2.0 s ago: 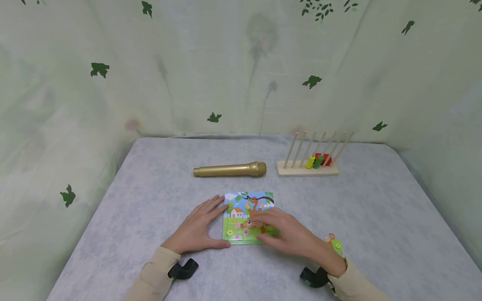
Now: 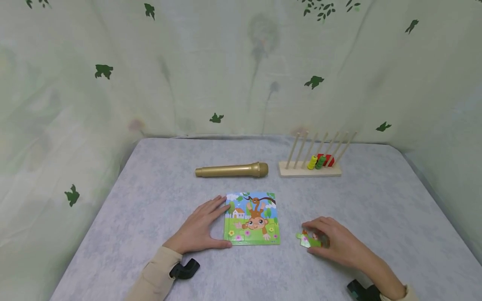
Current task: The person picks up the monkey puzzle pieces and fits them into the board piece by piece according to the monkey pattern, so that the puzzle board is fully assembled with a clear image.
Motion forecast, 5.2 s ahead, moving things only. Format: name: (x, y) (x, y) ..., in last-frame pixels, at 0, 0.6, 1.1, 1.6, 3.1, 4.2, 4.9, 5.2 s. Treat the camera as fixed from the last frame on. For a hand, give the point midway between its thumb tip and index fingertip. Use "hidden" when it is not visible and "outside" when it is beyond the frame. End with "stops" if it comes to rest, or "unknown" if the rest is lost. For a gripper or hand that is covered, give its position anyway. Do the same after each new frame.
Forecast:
green puzzle piece with pink flower: (310, 239) (310, 238) (308, 237) (307, 235) (279, 226) (258, 230) (254, 230) (254, 231)
right hand: (298, 239) (302, 240) (301, 240) (298, 238) (273, 229) (253, 232) (248, 230) (248, 231)

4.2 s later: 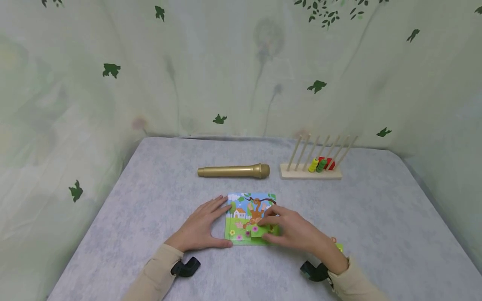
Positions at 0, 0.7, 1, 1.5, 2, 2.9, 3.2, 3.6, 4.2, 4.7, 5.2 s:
right hand: (253, 232) (249, 230) (249, 231) (246, 236) (247, 237) (247, 236) (249, 235) (261, 229) (287, 228) (301, 230) (313, 240)

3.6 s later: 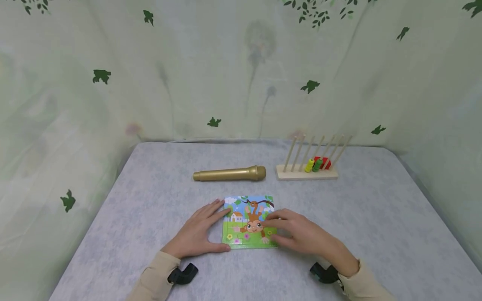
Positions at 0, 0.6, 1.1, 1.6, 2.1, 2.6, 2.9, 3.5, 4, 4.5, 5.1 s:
puzzle piece with monkey arm and yellow flower: (334, 248) (334, 248) (334, 248) (334, 248) (335, 249) (331, 247) (330, 246) (324, 242) (314, 233) (302, 229) (288, 228)
right hand: (259, 233) (284, 230) (299, 232) (311, 241) (317, 247) (317, 249) (317, 248) (312, 243) (303, 235) (292, 231) (277, 231)

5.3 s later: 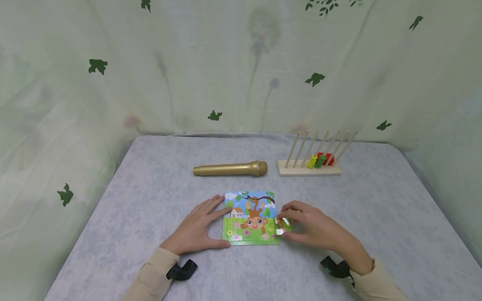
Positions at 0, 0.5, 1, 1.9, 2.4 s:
puzzle piece with monkey arm and yellow flower: (284, 226) (274, 229) (269, 231) stops
right hand: (273, 228) (264, 229) (259, 233) stops

